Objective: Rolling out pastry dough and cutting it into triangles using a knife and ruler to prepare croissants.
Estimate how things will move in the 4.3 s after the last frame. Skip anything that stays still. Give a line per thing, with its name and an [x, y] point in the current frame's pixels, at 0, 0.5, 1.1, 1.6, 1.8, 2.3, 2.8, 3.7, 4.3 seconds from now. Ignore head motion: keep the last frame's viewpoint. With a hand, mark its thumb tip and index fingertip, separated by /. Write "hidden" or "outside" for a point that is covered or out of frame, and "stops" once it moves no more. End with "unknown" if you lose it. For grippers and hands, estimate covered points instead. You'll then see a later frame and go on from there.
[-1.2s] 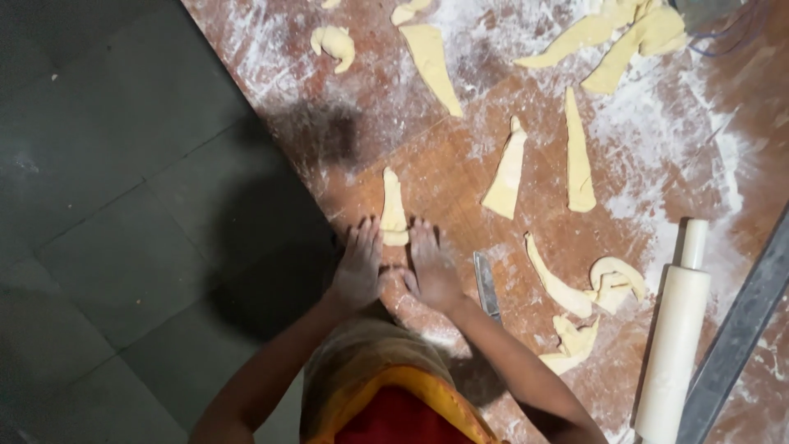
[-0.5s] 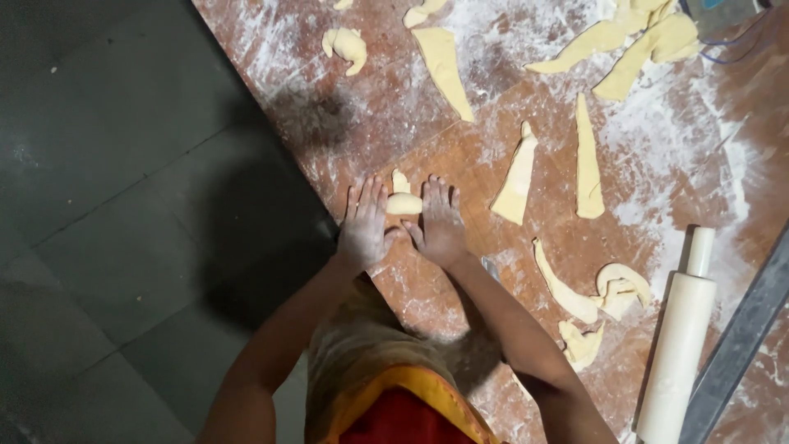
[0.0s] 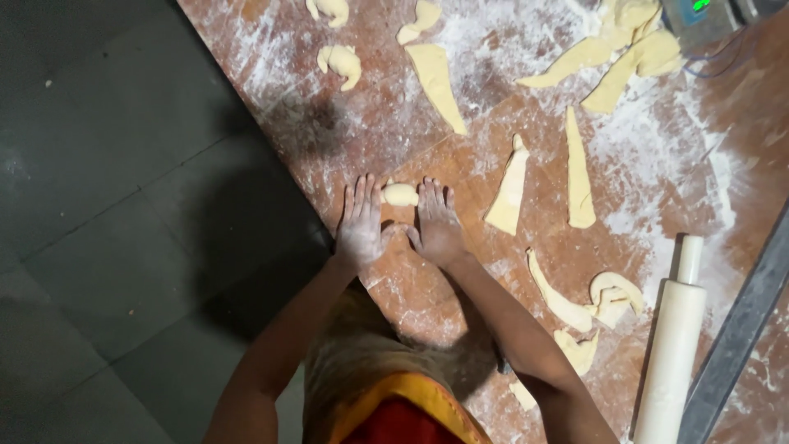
pale yellow croissant dough piece: [401, 195] [401, 195] [403, 216] [407, 233] [403, 228] [400, 241] [405, 223] [401, 201] [400, 199]
left hand: [405, 232]/[375, 187] [391, 216]/[377, 189] [408, 249]/[411, 226] [394, 266]/[407, 250] [396, 253]/[401, 243] [396, 291]/[387, 251] [401, 268]/[388, 221] [388, 221]/[380, 191] [380, 209]/[369, 201]
right hand: [404, 228]/[425, 186] [411, 225]/[423, 189] [416, 215]/[412, 196] [405, 189]/[411, 184] [406, 184]/[413, 178] [398, 281]/[416, 247] [395, 259]/[424, 223] [408, 227]/[427, 195] [413, 219]/[429, 202]

